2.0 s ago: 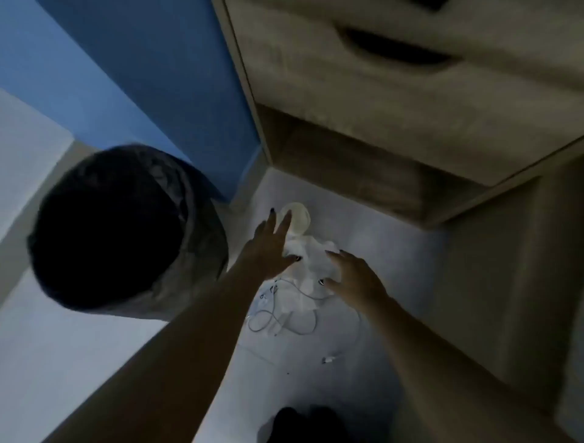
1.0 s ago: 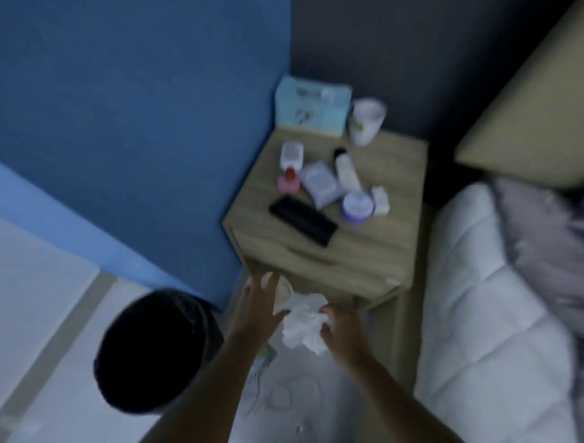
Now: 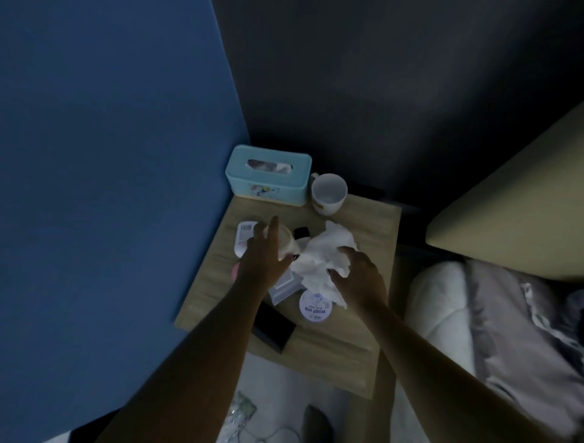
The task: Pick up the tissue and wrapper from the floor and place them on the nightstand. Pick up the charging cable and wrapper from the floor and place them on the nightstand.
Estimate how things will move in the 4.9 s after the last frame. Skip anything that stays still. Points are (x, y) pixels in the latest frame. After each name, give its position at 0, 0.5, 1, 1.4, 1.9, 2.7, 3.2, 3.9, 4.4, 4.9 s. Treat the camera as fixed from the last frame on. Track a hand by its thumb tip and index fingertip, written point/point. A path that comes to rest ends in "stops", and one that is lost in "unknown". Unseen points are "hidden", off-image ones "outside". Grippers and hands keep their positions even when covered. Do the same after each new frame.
white paper cup: (284, 241) (268, 248) stops
crumpled white tissue: (324, 258) (344, 254) stops
flat printed wrapper: (237, 416) (237, 416) (237, 416) (237, 416) (237, 428) outside (191, 357) (265, 247) (291, 242) (291, 242)
white charging cable: (274, 433) (274, 433) (274, 433) (274, 433) (257, 434) outside (315, 322) (309, 219) (305, 325) (305, 325)
left hand: (297, 256)/(274, 215) (252, 322)/(225, 272) outside/(209, 421) (243, 434)/(235, 410) (246, 421)/(229, 397) outside/(193, 414) (185, 245)/(172, 263) (236, 217)/(228, 224) (230, 249)/(232, 261) (179, 334)/(185, 337)
right hand: (329, 266)/(338, 248) (310, 334)/(321, 300) outside/(265, 435) outside/(271, 427) (269, 442)/(274, 437) outside (380, 300)/(359, 266) (334, 241)/(337, 224) (325, 272)/(350, 253) (283, 292)/(292, 291)

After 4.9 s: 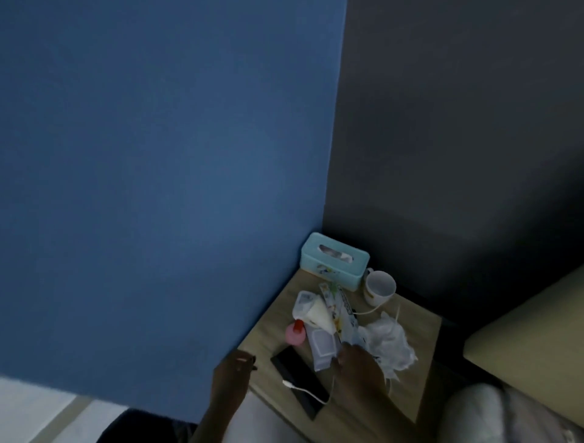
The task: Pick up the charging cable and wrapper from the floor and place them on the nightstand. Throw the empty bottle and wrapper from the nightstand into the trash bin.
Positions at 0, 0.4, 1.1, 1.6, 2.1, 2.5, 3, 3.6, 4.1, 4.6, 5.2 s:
white paper cup: (319, 315) (319, 315) (319, 315) (321, 314) (306, 317) outside outside outside outside stops
crumpled white tissue: (389, 343) (389, 343) (389, 343) (389, 343) (389, 343) (389, 343) (389, 343) (389, 343) (389, 343) (389, 343) (376, 345)
flat printed wrapper: (342, 315) (342, 315) (342, 315) (340, 310) (325, 303) (238, 401) outside outside (172, 442) stops
left hand: (248, 362)/(255, 365) (280, 385)/(285, 386) (330, 374)/(312, 359) (320, 330)/(306, 296) (302, 330)/(287, 316) outside outside outside outside (243, 400)/(235, 395) (339, 380)/(327, 364)
right hand: (334, 354)/(340, 357) (349, 371)/(356, 375) (352, 363)/(359, 340) (340, 350)/(349, 320) (342, 330)/(339, 327) (272, 430)/(270, 423) outside outside outside (283, 402)/(287, 404) (374, 360)/(376, 349)

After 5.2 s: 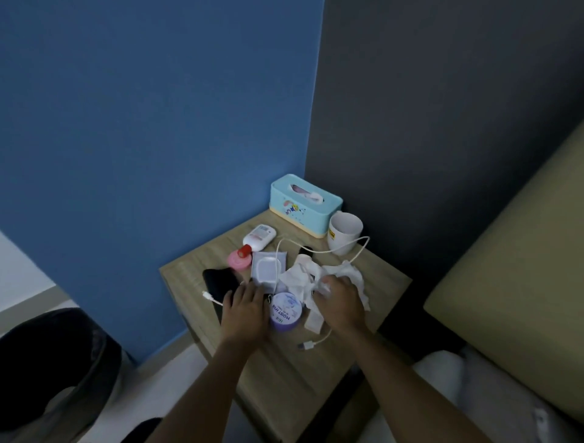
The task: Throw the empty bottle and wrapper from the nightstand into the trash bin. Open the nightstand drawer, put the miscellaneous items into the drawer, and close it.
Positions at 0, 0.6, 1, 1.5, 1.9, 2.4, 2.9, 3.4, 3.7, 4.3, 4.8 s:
crumpled white tissue: (324, 283) (341, 285) (303, 275) (244, 267) (62, 332) (13, 371) (57, 373) (49, 389) (57, 391) stops
left hand: (267, 298)/(262, 289) (268, 299)/(260, 282) (267, 297)/(259, 276) (205, 278)/(192, 255) outside outside outside outside outside outside (157, 337)/(142, 306)
right hand: (315, 290)/(321, 282) (298, 286)/(314, 272) (305, 267)/(310, 272) (235, 242)/(242, 250) (45, 313)/(64, 313) (10, 361)/(22, 360) (55, 374)/(59, 366) (53, 379)/(57, 347) (55, 373)/(53, 358) (74, 341)/(73, 325) (239, 348)/(239, 334)

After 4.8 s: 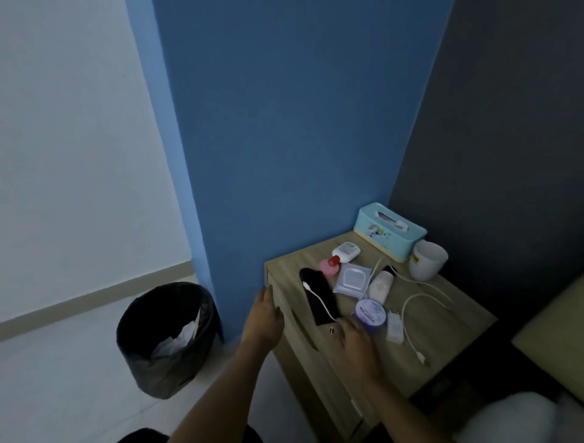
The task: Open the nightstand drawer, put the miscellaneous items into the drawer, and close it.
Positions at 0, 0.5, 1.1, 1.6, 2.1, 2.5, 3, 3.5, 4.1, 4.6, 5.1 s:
wooden nightstand drawer: (306, 340) (306, 340) (306, 347) (278, 364) (243, 385) (236, 388) stops
round purple jar: (370, 314) (370, 314) (370, 314) (370, 314) (370, 314) (370, 314) (371, 309) (371, 314) (267, 298) (248, 313) (231, 325)
left hand: (278, 306)/(267, 282) (300, 319)/(284, 301) (306, 322)/(283, 304) (276, 336)/(248, 305) (241, 354)/(214, 319) (242, 355)/(213, 317) (243, 332)/(227, 309) (233, 332)/(220, 308) (227, 322)/(211, 301) unknown
right hand: (335, 332)/(333, 322) (338, 338)/(342, 328) (339, 341)/(345, 331) (340, 341)/(343, 329) (341, 342)/(344, 332) (339, 343)/(341, 334) (343, 313)/(345, 301) (355, 323)/(378, 298) (255, 309)/(277, 277) unknown

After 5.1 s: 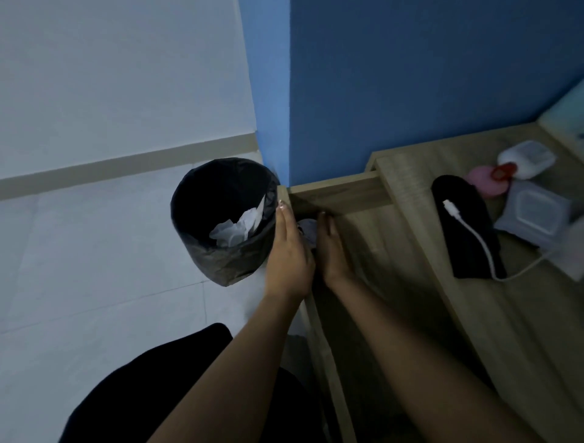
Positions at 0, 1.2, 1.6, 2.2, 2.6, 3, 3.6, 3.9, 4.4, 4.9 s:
long black case: (467, 227) (467, 198) (350, 247) (323, 282) (320, 285) (333, 298) stops
small round pink container: (487, 181) (487, 181) (487, 181) (487, 181) (487, 181) (487, 181) (483, 176) (474, 183) (351, 222) (339, 233)
left hand: (300, 234)/(281, 200) (306, 233)/(284, 200) (303, 236)/(285, 200) (298, 239)/(282, 202) (296, 241)/(282, 207) (378, 218)/(352, 189) (435, 229)/(414, 186) (418, 222)/(397, 183) (306, 217)/(297, 183) (298, 226)/(289, 189)
right hand: (310, 232)/(322, 206) (457, 207)/(491, 176) (340, 258)/(364, 225) (321, 290)/(330, 271) (316, 285)/(325, 264) (458, 183)/(471, 162) (476, 183)/(509, 171) (470, 185)/(506, 175) (340, 235)/(358, 215) (332, 243)/(343, 226)

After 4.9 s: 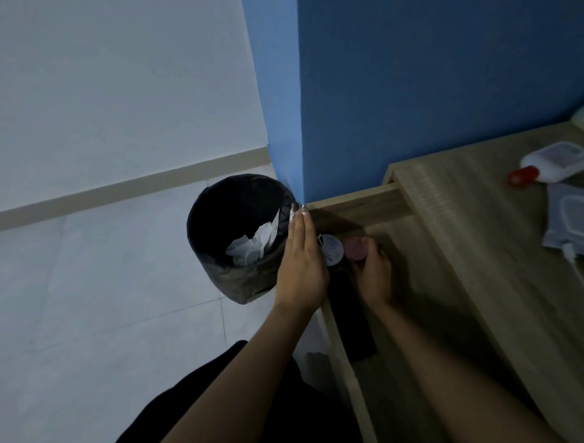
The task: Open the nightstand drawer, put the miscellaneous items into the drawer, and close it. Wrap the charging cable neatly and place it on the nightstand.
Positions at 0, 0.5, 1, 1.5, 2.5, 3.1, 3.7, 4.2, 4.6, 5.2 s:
wooden nightstand drawer: (336, 343) (336, 343) (336, 343) (336, 343) (336, 343) (336, 343) (336, 343) (375, 355) (440, 323) (451, 303)
lavender wet wipes pack: (568, 217) (568, 217) (564, 202) (556, 208) (375, 285) (371, 286) (396, 299) (396, 299) hidden hidden
left hand: (312, 247)/(302, 208) (311, 245)/(300, 208) (319, 241)/(305, 209) (314, 244)/(301, 210) (311, 247)/(302, 209) (310, 247)/(300, 211) (315, 255)/(289, 221) (329, 242)/(320, 233) (391, 220)/(381, 223) (419, 202)/(403, 213)
right hand: (348, 260)/(359, 241) (357, 247)/(372, 224) (572, 202)/outside (547, 221)/outside (362, 315)/(374, 277) (365, 309)/(369, 279) (490, 269)/(479, 245) (482, 267)/(477, 242) (482, 267)/(478, 240) (479, 269)/(480, 235)

